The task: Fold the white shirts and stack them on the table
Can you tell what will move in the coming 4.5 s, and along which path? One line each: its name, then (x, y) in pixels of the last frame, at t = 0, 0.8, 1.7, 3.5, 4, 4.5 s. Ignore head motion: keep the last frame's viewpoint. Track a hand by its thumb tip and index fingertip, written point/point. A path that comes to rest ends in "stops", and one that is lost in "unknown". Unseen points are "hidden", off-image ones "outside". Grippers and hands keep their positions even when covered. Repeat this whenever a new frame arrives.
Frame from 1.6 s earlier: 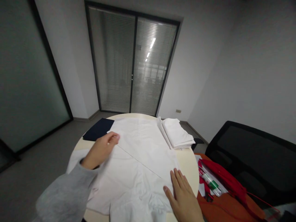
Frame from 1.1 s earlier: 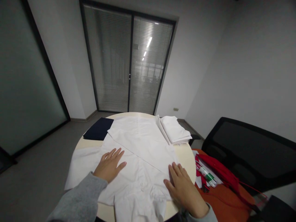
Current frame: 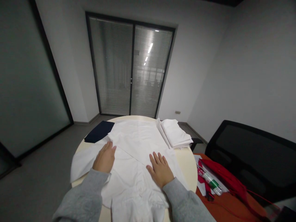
left hand: (114, 149)/(113, 145) (102, 156)/(89, 148) (131, 143)/(132, 138) (117, 149)/(110, 154) (109, 150)/(105, 153) (106, 146)/(104, 142)

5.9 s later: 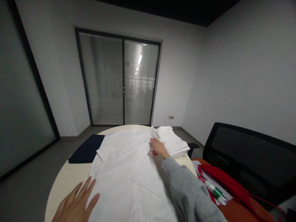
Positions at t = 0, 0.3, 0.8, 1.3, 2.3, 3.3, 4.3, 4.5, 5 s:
white shirt: (129, 178) (129, 175) (130, 175) (128, 174) (131, 174) (129, 180) (129, 183) stops
right hand: (151, 139)/(151, 140) (149, 134)/(148, 128) (137, 152)/(137, 143) (135, 150)/(138, 143) (149, 146)/(152, 142) unknown

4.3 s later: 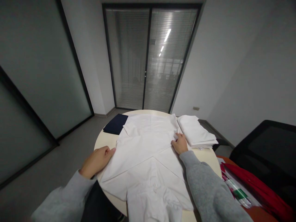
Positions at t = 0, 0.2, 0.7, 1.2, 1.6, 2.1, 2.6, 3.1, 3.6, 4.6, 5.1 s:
left hand: (115, 150)/(109, 159) (118, 147)/(112, 153) (119, 139)/(114, 145) (119, 137)/(116, 137) (124, 175)/(129, 158) (120, 167)/(124, 156) (147, 144)/(147, 136) unknown
right hand: (174, 141)/(176, 133) (174, 142)/(176, 134) (174, 142)/(176, 133) (175, 142)/(177, 132) (171, 141)/(171, 132) (166, 144)/(168, 137) (166, 143)/(168, 137) (167, 142)/(171, 136) unknown

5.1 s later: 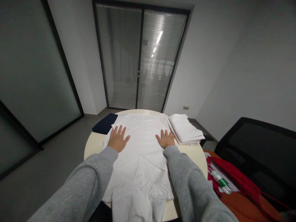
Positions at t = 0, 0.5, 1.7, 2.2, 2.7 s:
white shirt: (140, 157) (139, 157) (142, 156) (146, 153) (149, 154)
left hand: (129, 137)/(126, 129) (124, 133)/(116, 128) (130, 131)/(125, 129) (169, 125)/(168, 126) (181, 152)/(180, 151)
right hand: (156, 135)/(162, 130) (157, 135)/(162, 131) (185, 183)/(191, 194) (189, 184)/(187, 179) (193, 184)/(188, 177)

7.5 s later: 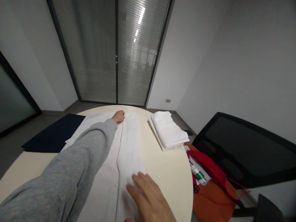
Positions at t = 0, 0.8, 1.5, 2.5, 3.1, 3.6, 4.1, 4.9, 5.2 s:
white shirt: (113, 166) (113, 170) (106, 190) (119, 168) (108, 174) (104, 192) (103, 191) (121, 191) (116, 189)
left hand: (123, 118)/(124, 117) (128, 119)/(126, 113) (130, 161)/(127, 144) (138, 121)/(136, 117) (117, 121)/(114, 121) (46, 199)/(40, 181) (42, 206)/(43, 174) outside/(109, 215) (91, 165)/(98, 164)
right hand: outside/(123, 192) outside/(125, 194) (123, 212)/(122, 182) (120, 211)/(123, 176) (121, 207)/(123, 174) (120, 198)/(126, 169) (123, 191)/(128, 166) (114, 194)/(115, 166) (97, 205)/(95, 181)

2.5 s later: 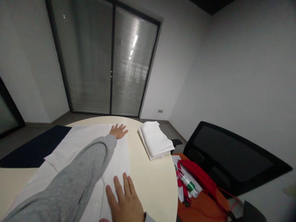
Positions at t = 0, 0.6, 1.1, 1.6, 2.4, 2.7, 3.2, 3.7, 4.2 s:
white shirt: (104, 180) (90, 186) (85, 206) (83, 203) (102, 201) (97, 198) (108, 173) (111, 166) (110, 172)
left hand: (128, 131)/(126, 126) (105, 131)/(103, 131) (18, 216)/(13, 198) outside/(19, 188) outside (73, 172)/(81, 172) (108, 126)/(102, 122) (117, 118)/(115, 115) (117, 129)/(118, 126)
right hand: outside/(106, 187) (100, 220)/(106, 184) (101, 210)/(110, 179) (105, 203)/(113, 176) (95, 205)/(98, 176) (75, 218)/(76, 192) outside/(78, 192) (76, 209)/(87, 187) (80, 206)/(90, 191)

